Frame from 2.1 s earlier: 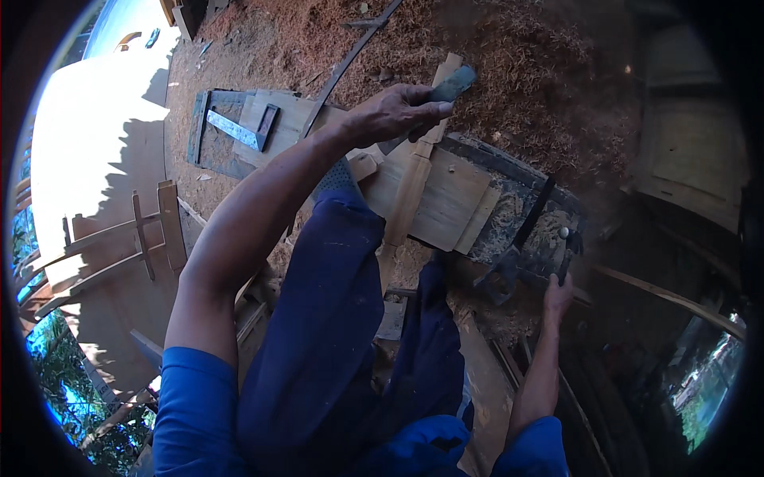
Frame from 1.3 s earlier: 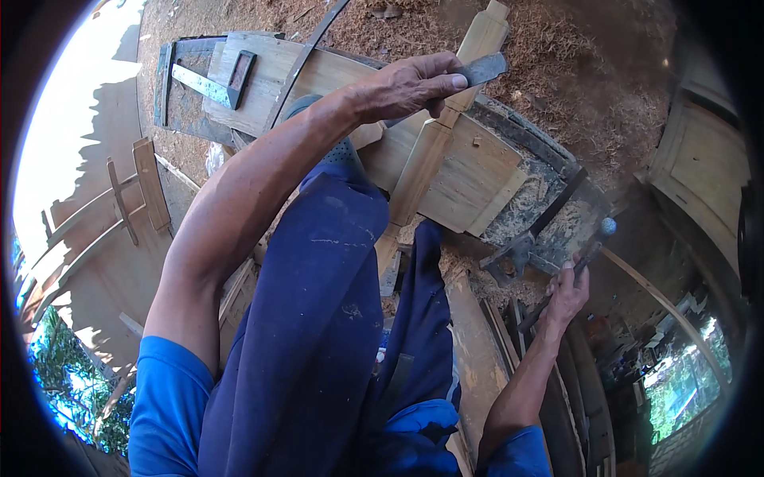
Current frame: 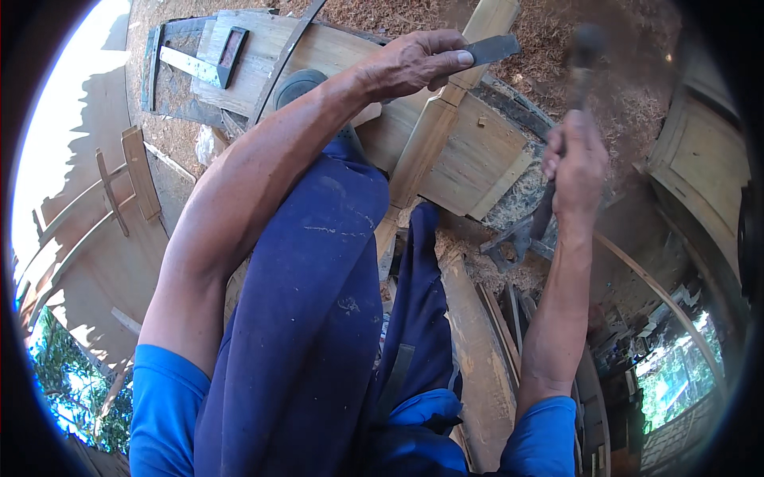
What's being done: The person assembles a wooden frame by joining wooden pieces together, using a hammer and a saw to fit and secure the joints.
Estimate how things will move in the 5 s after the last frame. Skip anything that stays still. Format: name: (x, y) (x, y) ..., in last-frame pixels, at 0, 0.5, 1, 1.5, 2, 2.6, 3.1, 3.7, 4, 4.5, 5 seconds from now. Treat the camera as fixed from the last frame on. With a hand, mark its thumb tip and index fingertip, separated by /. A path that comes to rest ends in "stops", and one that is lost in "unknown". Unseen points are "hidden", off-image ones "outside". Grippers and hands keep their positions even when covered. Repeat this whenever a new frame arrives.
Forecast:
flat metal chisel: (463, 60) (461, 55) (468, 73) (463, 81) (470, 70) (460, 77) (394, 81) (362, 69) (335, 87) (322, 85) (321, 91)
claw hammer: (573, 119) (581, 150) (558, 118) (527, 130) (599, 153) (554, 132) (583, 180) (576, 184) (563, 154) (433, 16) (394, 93)
left hand: (475, 61)/(466, 73) (471, 57)/(461, 68) (476, 78)/(467, 82) (471, 84)/(462, 89) (477, 68)/(477, 76) (466, 76)/(465, 81) (438, 51)/(412, 50) (394, 63)/(379, 70) (380, 84)/(371, 88) (362, 90)/(354, 92) (353, 101)/(354, 90)
right hand: (572, 112)/(559, 97) (587, 152)/(569, 143) (577, 135)/(580, 105) (526, 138)/(533, 110) (601, 150)/(589, 126) (559, 146)/(567, 113) (589, 175)/(586, 142) (580, 186)/(575, 148) (569, 190)/(579, 141) (496, 161)/(491, 69) (425, 127)/(403, 65)

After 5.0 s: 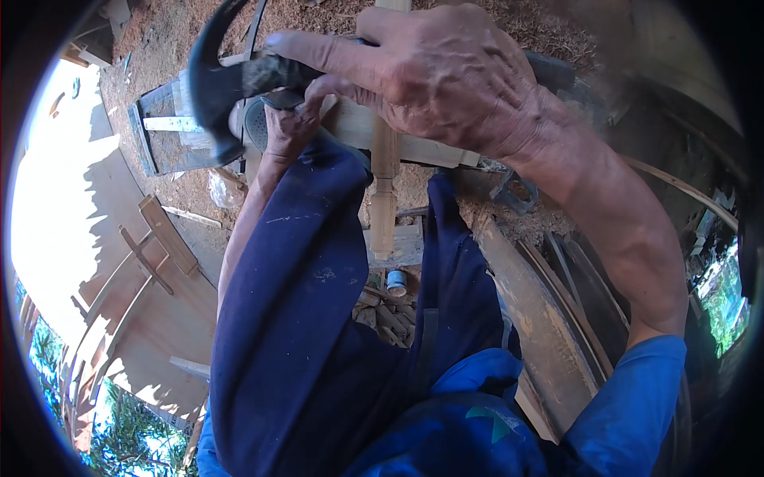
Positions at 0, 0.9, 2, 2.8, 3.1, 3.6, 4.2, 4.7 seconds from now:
flat metal chisel: (286, 100) (288, 102) (363, 24) (382, 26) (382, 29) (409, 52) (450, 105) (514, 111)
claw hammer: (298, 72) (320, 28) (516, 71) (568, 32) (560, 13) (540, 72) (574, 150) (569, 164)
left hand: (317, 98)/(314, 89) (326, 82)/(322, 89) (395, 26)/(379, 35) (410, 34)/(385, 42) (409, 36)/(389, 42) (411, 67)/(390, 56) (462, 148)/(455, 145) (363, 88)/(348, 57)
right hand: (334, 84)/(298, 49) (375, 82)/outside (515, 102)/(526, 55) (559, 34)/(536, 39) (530, 24)/(536, 2) (540, 80)/(541, 68) (555, 151)/(579, 139) (499, 138)/(522, 113)

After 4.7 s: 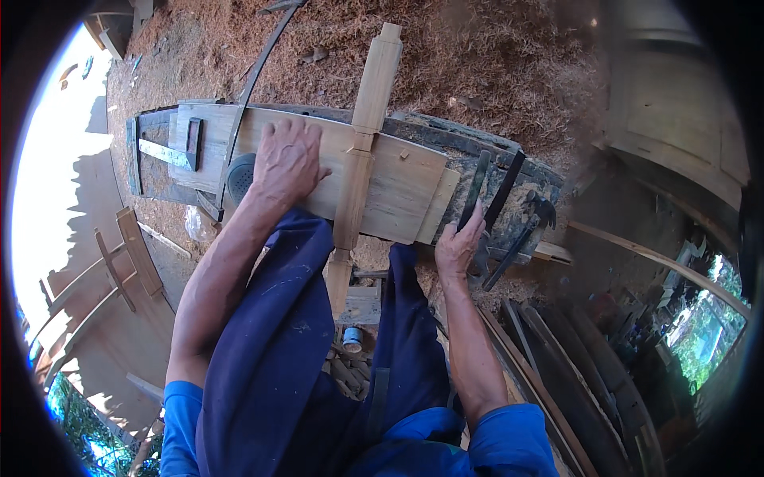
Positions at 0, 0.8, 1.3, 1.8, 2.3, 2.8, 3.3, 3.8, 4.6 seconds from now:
long carved wooden post: (355, 191) (355, 191) (356, 174) (360, 192) (369, 172) (380, 181) stops
short wooden rail with tenons: hidden hidden (448, 246) (412, 290) (429, 293) (427, 273) (411, 268) (410, 324) (399, 344)
left hand: (338, 167)/(329, 135) (355, 112)/(327, 75) (377, 159)/(340, 141) (377, 169)/(348, 150) (379, 121)/(359, 120) (392, 140)/(351, 125) (378, 137)/(345, 124) (317, 308)/(306, 261) (395, 360)/(392, 342)
right hand: (457, 220)/(481, 198) (417, 226)/(454, 174) (436, 229)/(442, 197) (406, 276)/(407, 258) (413, 293)/(429, 268) (410, 274)/(440, 250) (418, 269)/(425, 235) (426, 308)/(422, 286) (416, 273)/(417, 256)

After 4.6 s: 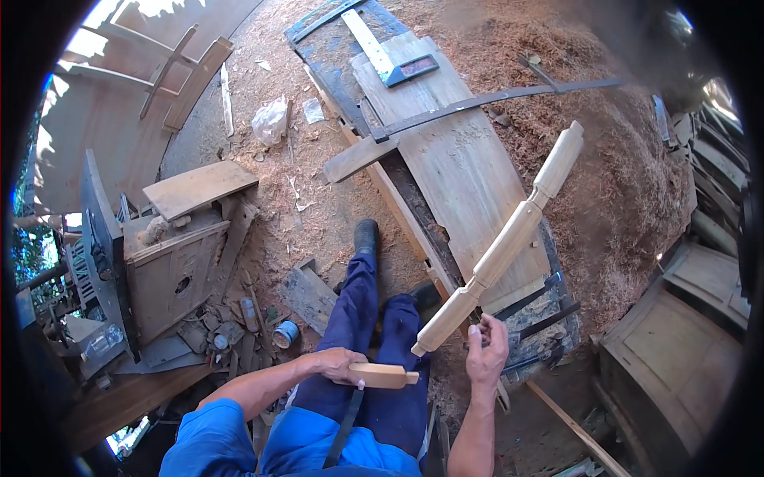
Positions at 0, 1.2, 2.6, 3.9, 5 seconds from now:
claw hammer: hidden hidden hidden (446, 405) (293, 283)
short wooden rail with tenons: (380, 376) (410, 270) (412, 253) stops
left hand: (362, 386)/(363, 369) (399, 284)/(400, 274) (405, 259)/(396, 250) (491, 202)/(509, 175) (493, 197)/(511, 169)
right hand: (471, 329)/(480, 316) (474, 198)/(484, 176) (469, 198)/(480, 175) (468, 408)/(459, 402) (309, 287)/(311, 277)

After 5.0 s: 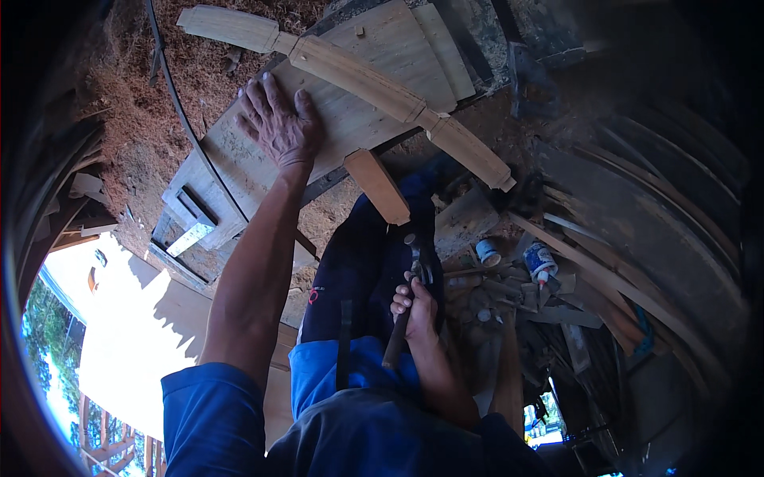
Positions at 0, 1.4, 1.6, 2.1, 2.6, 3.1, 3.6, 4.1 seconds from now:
claw hammer: (408, 292) (447, 34) (430, 38) (416, 71) stops
long carved wooden post: (358, 78) (358, 78) (356, 71) (345, 132) (378, 259) (367, 236) stops
left hand: (304, 86)/(264, 69) (311, 92)/(273, 82) (379, 67)/(324, 79) (388, 142)/(329, 165) (352, 272)/(364, 250) (340, 259)/(346, 230) (337, 265)/(345, 233) (327, 264)/(337, 233)
right hand: (417, 275)/(407, 271) (458, 57)/(470, 27) (449, 59)/(451, 26) (457, 190)/(442, 151) (455, 232)/(427, 208) (450, 214)/(427, 187) (446, 213)/(422, 186) (448, 209)/(420, 184)

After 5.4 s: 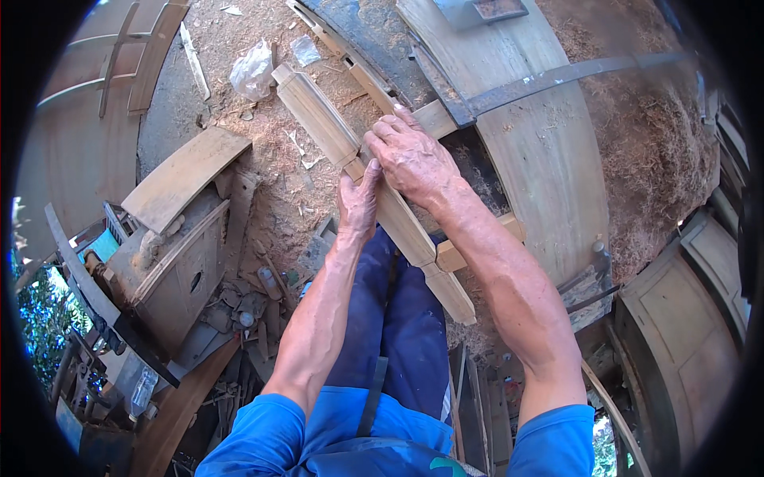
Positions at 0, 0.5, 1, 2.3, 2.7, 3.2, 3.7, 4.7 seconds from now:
claw hammer: (581, 274) (573, 282) (552, 273) (290, 132) (425, 324) (401, 315) (415, 309) (399, 312)
long carved wooden post: (392, 212) (397, 217) (410, 213) (414, 171) (410, 207) (408, 208) (411, 208) (400, 210)
left hand: (375, 160)/(372, 150) (372, 170)/(369, 166) (407, 160)/(390, 182) (422, 149)/(408, 165) (403, 146)/(401, 143) (384, 141)/(390, 145) (385, 140)/(389, 143) (457, 244)/(443, 221)
right hand: (386, 157)/(371, 136) (559, 278)/(580, 283) (529, 282)/(556, 256) (298, 142)/(308, 130) (432, 341)/(438, 315) (403, 326)/(409, 303) (411, 324)/(423, 305) (380, 309)/(394, 293)

